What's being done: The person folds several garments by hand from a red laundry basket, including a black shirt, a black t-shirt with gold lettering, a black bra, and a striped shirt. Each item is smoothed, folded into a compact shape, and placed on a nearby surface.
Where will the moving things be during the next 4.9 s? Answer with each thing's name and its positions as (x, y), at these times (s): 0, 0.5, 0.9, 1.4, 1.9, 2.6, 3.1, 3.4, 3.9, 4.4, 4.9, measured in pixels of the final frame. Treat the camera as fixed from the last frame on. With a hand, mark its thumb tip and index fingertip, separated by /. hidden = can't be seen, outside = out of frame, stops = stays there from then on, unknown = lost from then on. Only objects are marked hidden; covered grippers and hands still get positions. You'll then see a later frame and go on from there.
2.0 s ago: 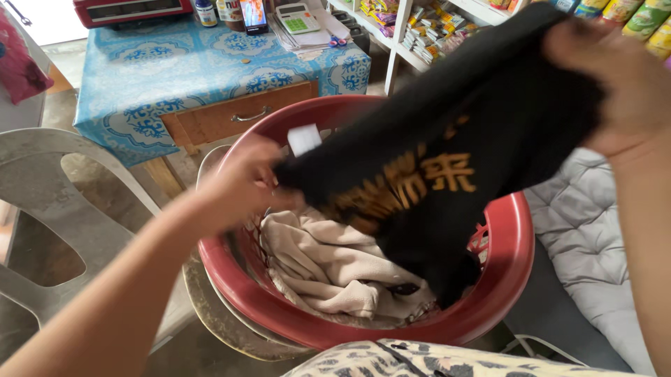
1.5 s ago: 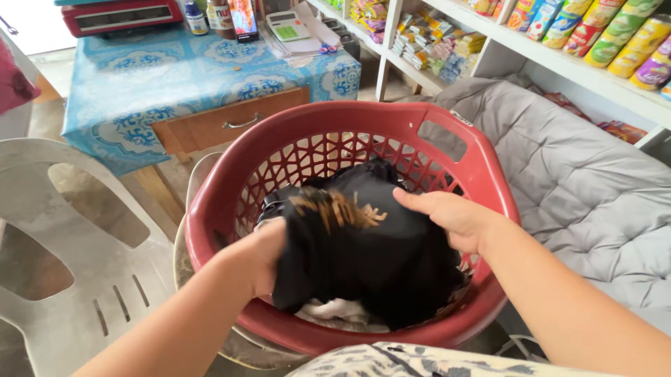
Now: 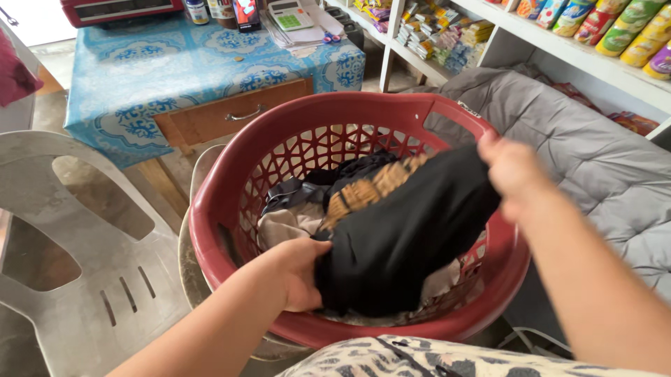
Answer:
black t-shirt with gold lettering: (404, 230) (438, 151) (394, 251) (431, 221) (415, 225) (388, 150) (363, 227) (362, 236) (373, 186) (363, 188) (364, 171)
left hand: (328, 239)/(351, 248) (228, 142)/(253, 144) (289, 236)/(270, 228) (316, 217)/(317, 230) (288, 194)/(290, 196) (215, 85)/(220, 73) (232, 204)/(239, 192) (254, 238)/(234, 221) (210, 144)/(230, 154) (183, 100)/(170, 80) (201, 119)/(196, 88)
right hand: (483, 128)/(469, 145) (582, 35)/(548, 30) (449, 231)/(465, 247) (499, 123)/(449, 168) (507, 177)/(487, 185) (568, 113)/(541, 107) (457, 231)/(496, 231) (469, 204)/(487, 211) (549, 126)/(538, 136) (532, 106)/(513, 99) (532, 117)/(526, 93)

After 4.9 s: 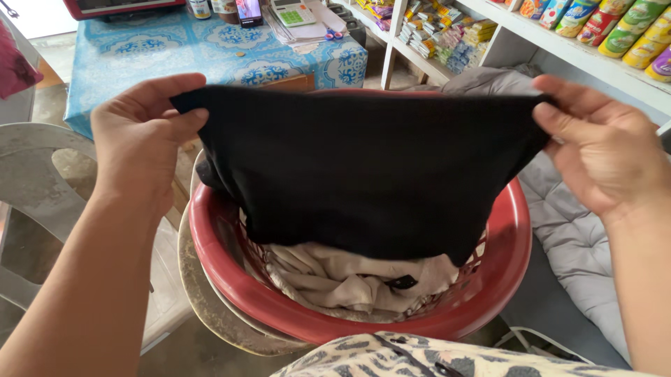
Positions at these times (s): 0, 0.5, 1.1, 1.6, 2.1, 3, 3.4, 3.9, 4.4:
black t-shirt with gold lettering: (367, 170) (366, 172) (378, 154) (379, 164) (389, 225) (437, 182) (382, 164) (369, 200) (385, 184)
left hand: (203, 115)/(199, 83) (207, 118)/(195, 94) (199, 90)/(187, 79) (235, 91)/(225, 102) (397, 138)/(398, 142) (390, 202)/(393, 145) (339, 122)/(335, 90) (311, 163)/(305, 112) (332, 163)/(343, 158)
right hand: (539, 118)/(533, 93) (536, 125)/(544, 109) (561, 96)/(563, 91) (531, 103)/(541, 101) (395, 140)/(394, 125) (467, 79)/(453, 79) (481, 94)/(459, 100) (413, 163)/(401, 138) (432, 115)/(414, 110)

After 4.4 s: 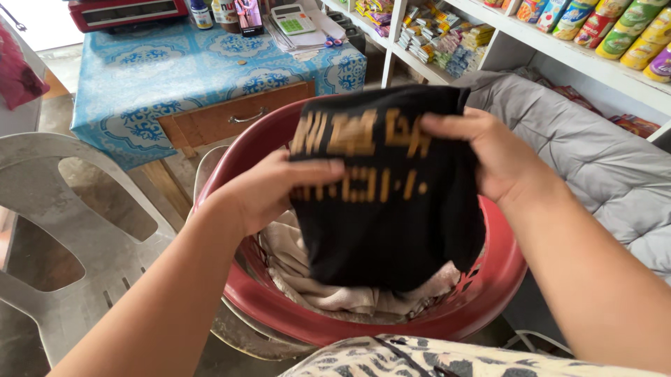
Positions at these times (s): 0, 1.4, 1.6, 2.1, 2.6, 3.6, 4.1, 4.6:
black t-shirt with gold lettering: (385, 186) (351, 240) (348, 216) (349, 248) (364, 226) (364, 230) (361, 227) (395, 215)
left hand: (332, 166)/(343, 161) (315, 243)/(308, 252) (314, 227)/(309, 240) (321, 259)/(311, 266) (322, 222)/(319, 232) (291, 218)/(307, 229) (338, 228)/(357, 224) (355, 188)/(367, 216)
right hand: (431, 118)/(413, 113) (389, 227)/(384, 217) (392, 192)/(393, 183) (375, 204)/(391, 204) (402, 187)/(398, 203) (382, 221)/(364, 213) (381, 216)/(361, 220) (434, 157)/(404, 169)

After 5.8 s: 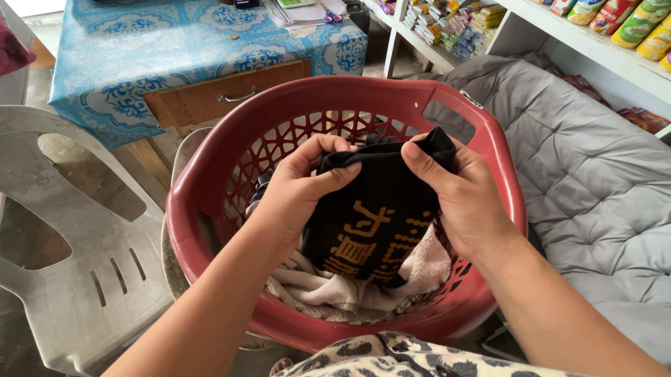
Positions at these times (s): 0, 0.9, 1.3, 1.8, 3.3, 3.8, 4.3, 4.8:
black t-shirt with gold lettering: (375, 213) (366, 215) (386, 198) (389, 192) (363, 186) (369, 196) (340, 213) (353, 224)
left hand: (357, 165)/(348, 157) (307, 142)/(338, 163) (338, 188)/(355, 207) (337, 176)/(331, 204) (304, 170)/(329, 148) (290, 178)/(304, 194) (303, 156)/(327, 171) (322, 161)/(350, 174)
right hand: (412, 148)/(410, 152) (383, 196)/(364, 194) (406, 172)/(383, 179) (429, 158)/(393, 163) (430, 167)/(376, 170) (393, 197)/(378, 187) (379, 210)/(359, 194) (403, 158)/(390, 154)

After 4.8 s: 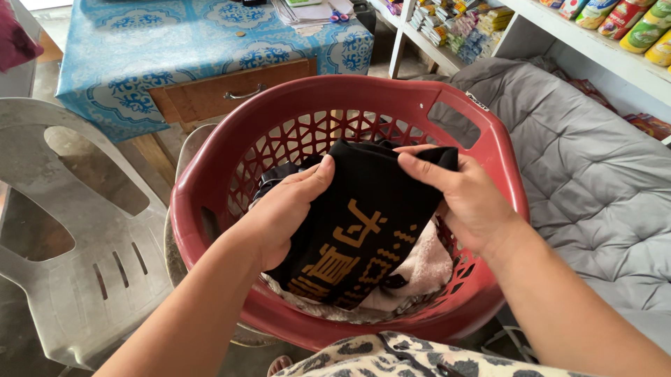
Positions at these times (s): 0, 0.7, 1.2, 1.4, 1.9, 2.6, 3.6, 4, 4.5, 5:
black t-shirt with gold lettering: (356, 223) (377, 229) (385, 224) (383, 216) (402, 173) (584, 186) (570, 216) hidden hidden hidden
black bra: (348, 161) (348, 161) (348, 161) (348, 161) (348, 161) (348, 161) (348, 161) (403, 167) (317, 144) (301, 175)
left hand: (328, 159)/(355, 172) (362, 214)/(355, 204) (327, 188)/(333, 187) (315, 190)/(309, 207) (376, 162)/(394, 161) (555, 154)/(550, 172) (425, 240)/(412, 197) (425, 287)/(428, 254) (336, 195)/(315, 178) (259, 134)/(312, 159)
right hand: (409, 158)/(395, 153) (386, 188)/(382, 204) (405, 211)/(384, 199) (395, 198)/(378, 194) (474, 175)/(436, 168) (617, 188)/(599, 185) (562, 149)/(562, 145) (404, 181)/(412, 177) (385, 105)/(356, 116) (374, 197)/(371, 190)

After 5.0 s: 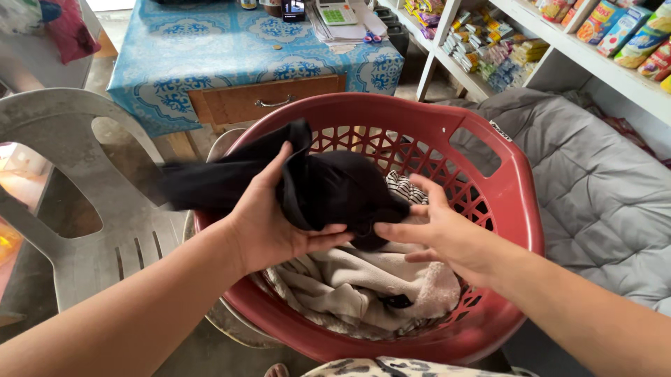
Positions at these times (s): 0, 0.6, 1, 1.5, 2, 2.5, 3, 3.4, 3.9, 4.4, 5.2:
black bra: (320, 188) (364, 212) (351, 183) (432, 206) (423, 190) (343, 248) (360, 249) (360, 251) (371, 230) (373, 214) (389, 204)
left hand: (285, 148)/(331, 176) (237, 146)/(254, 133) (307, 65)/(353, 79) (389, 252)/(364, 236) (402, 239)/(405, 238) (295, 199)/(305, 186) (308, 235)/(277, 163) (283, 225)/(285, 200) (301, 185)/(324, 202) (339, 222)/(331, 205) (313, 204)/(306, 211)
right hand: (388, 219)/(386, 211) (477, 193)/(476, 178) (377, 256)/(379, 217) (455, 123)/(422, 130) (478, 128)/(447, 130) (422, 227)/(422, 210) (412, 226)/(409, 224) (420, 234)/(424, 229) (438, 222)/(436, 220) (453, 214)/(447, 208) (518, 179)/(492, 177)

